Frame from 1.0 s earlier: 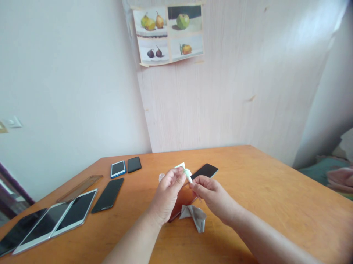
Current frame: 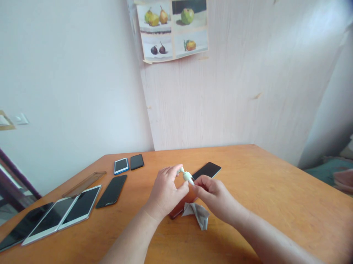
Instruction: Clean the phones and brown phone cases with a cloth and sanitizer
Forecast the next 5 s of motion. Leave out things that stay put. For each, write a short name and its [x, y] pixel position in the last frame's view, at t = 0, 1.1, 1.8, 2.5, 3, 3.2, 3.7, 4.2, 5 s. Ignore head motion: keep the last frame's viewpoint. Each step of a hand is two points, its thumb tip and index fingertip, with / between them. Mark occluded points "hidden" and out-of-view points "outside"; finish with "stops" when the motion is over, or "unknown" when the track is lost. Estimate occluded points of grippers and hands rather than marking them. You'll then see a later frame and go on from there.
pale green pump cap with tube: [188, 176] [195, 189] [196, 183] [196, 180] [196, 180] [197, 180] [202, 175] [205, 170] [201, 181]
left hand: [185, 182]/[184, 167] [192, 193]/[194, 178] [192, 188]/[197, 177] [192, 184]/[197, 176] [193, 184]/[197, 175] [192, 184]/[198, 171] [178, 176]/[176, 158] [164, 170]/[161, 169] [172, 189]/[169, 187]
right hand: [193, 185]/[196, 193] [200, 195]/[191, 182] [202, 188]/[193, 174] [205, 185]/[194, 173] [204, 185]/[194, 173] [203, 185]/[194, 169] [202, 177]/[200, 163] [203, 173]/[202, 162] [198, 183]/[201, 172]

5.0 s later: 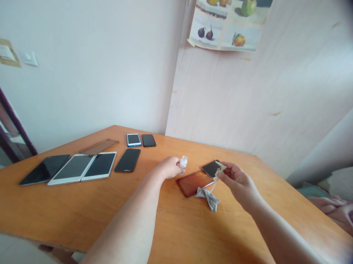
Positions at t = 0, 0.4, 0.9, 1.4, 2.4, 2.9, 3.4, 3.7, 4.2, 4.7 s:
pale green pump cap with tube: [220, 172] [229, 160] [224, 139] [208, 149] [209, 152] [209, 153] stops
small clear sanitizer bottle: [183, 164] [189, 161] [196, 165] [199, 162] [200, 164] stops
left hand: [185, 172]/[181, 170] [189, 169]/[186, 168] [195, 174]/[193, 173] [197, 173]/[195, 169] [201, 174]/[197, 171] [202, 174]/[198, 171] [204, 174]/[199, 170] stops
right hand: [219, 172]/[219, 164] [228, 159]/[229, 152] [223, 141]/[227, 132] [206, 152]/[211, 143] [205, 157]/[207, 160] [203, 158]/[206, 161] unknown

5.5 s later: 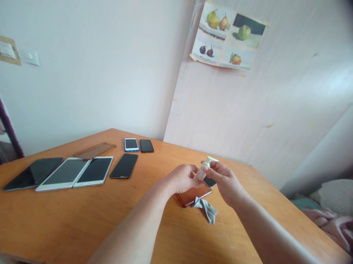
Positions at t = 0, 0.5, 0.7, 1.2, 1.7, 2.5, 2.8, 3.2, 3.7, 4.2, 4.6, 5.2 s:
pale green pump cap with tube: [207, 164] [207, 163] [207, 162] [206, 162] [204, 163] [202, 158] [195, 150] [179, 148] stops
small clear sanitizer bottle: [201, 173] [201, 174] [202, 174] [201, 173] [200, 175] [196, 171] [189, 162] [175, 158] stops
gray cleaning cloth: [207, 208] [207, 208] [207, 208] [207, 208] [207, 208] [207, 208] [207, 208] [207, 208] [207, 208] [207, 208] [207, 208] [215, 199]
left hand: [204, 184]/[198, 180] [205, 183]/[199, 182] [205, 183]/[201, 181] [204, 183]/[201, 182] [202, 185]/[202, 186] [195, 169]/[190, 165] [169, 146]/[171, 152] [152, 147]/[160, 151] [151, 147]/[160, 151] [162, 147]/[163, 150] [184, 153]/[182, 157] [194, 158]/[191, 163]
right hand: [207, 167]/[203, 166] [205, 167]/[202, 166] [208, 166]/[201, 164] [206, 165]/[200, 168] [205, 167]/[199, 171] [201, 160]/[198, 162] [192, 153]/[192, 154] [176, 150]/[178, 150] [175, 151]/[176, 152] [188, 157]/[189, 160] [211, 190]/[207, 190] [217, 196]/[219, 204]

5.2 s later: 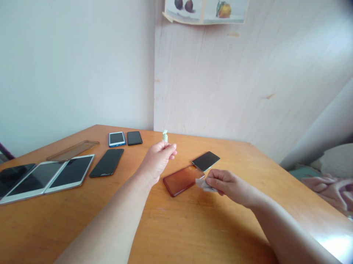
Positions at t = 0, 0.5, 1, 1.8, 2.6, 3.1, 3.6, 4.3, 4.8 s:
gray cleaning cloth: [206, 184] [191, 200] [203, 171] [182, 190] [184, 190] [187, 180] [195, 174] [192, 188] [189, 202]
reddish-brown phone case: [183, 180] [183, 180] [183, 180] [187, 180] [189, 181] [188, 191] [192, 188] [195, 183] [194, 186]
left hand: [177, 144]/[175, 151] [177, 146]/[174, 152] [177, 149]/[174, 155] [183, 201]/[180, 178] [190, 209]/[185, 183] [191, 213]/[186, 179] [192, 216]/[186, 177] [189, 216]/[185, 167] [189, 215]/[183, 170]
right hand: [207, 181]/[211, 190] [193, 202]/[192, 206] [206, 172]/[203, 172] [190, 186]/[185, 189] [190, 187]/[185, 189] [193, 181]/[188, 182] [199, 176]/[193, 177] [189, 193]/[179, 199] [198, 201]/[192, 205]

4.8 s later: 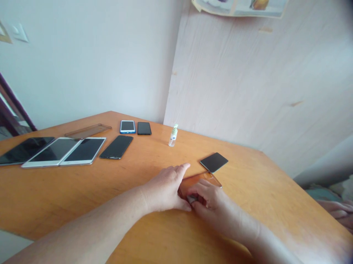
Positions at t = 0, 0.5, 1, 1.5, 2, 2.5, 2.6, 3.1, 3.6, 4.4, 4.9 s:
gray cleaning cloth: [191, 199] [197, 200] [218, 183] [197, 176] [197, 200] [206, 192] [216, 186] [228, 170] [203, 179] [203, 173] [187, 175]
reddish-brown phone case: [198, 184] [196, 185] [198, 187] [194, 188] [196, 187] [195, 189] [196, 188] [193, 172] [190, 180] [193, 181] [188, 185]
left hand: [190, 212]/[189, 166] [190, 210]/[190, 169] [185, 207]/[191, 174] [188, 209]/[190, 167] [189, 212]/[191, 163] [188, 210]/[190, 169] [187, 208]/[190, 170] [184, 168]/[184, 176] [187, 182]/[181, 178] [186, 199]/[184, 174] [186, 200]/[185, 169]
right hand: [201, 200]/[195, 203] [208, 196]/[203, 198] [220, 182]/[218, 183] [203, 181]/[194, 182] [206, 200]/[196, 205] [213, 192]/[207, 194] [220, 185]/[215, 185] [232, 168]/[232, 164] [207, 176]/[206, 173] [206, 173]/[204, 175] [193, 176]/[192, 179]

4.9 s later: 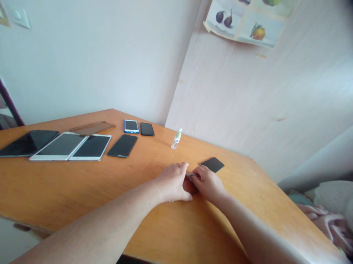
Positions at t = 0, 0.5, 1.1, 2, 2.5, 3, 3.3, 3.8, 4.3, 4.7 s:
gray cleaning cloth: [190, 176] [196, 177] [204, 177] [207, 178] [205, 175] [205, 175] [186, 176] [182, 178] [205, 173] hidden
reddish-brown phone case: [191, 185] [204, 177] [196, 183] [196, 184] [196, 183] [196, 183] [189, 186] [206, 179] [195, 183] [207, 179]
left hand: [190, 199]/[189, 170] [190, 199]/[190, 174] [191, 200]/[188, 166] [189, 200]/[189, 164] [190, 201]/[189, 164] [190, 202]/[189, 163] [189, 201]/[188, 161] [188, 200]/[187, 158] [190, 200]/[188, 162] [188, 199]/[188, 161]
right hand: [195, 178]/[195, 180] [186, 179]/[183, 178] [208, 177]/[208, 178] [206, 180]/[205, 182] [206, 177]/[204, 178] [207, 178]/[205, 178] [190, 179]/[187, 178] [187, 179]/[185, 178] [207, 174]/[207, 175] [185, 179]/[182, 179]

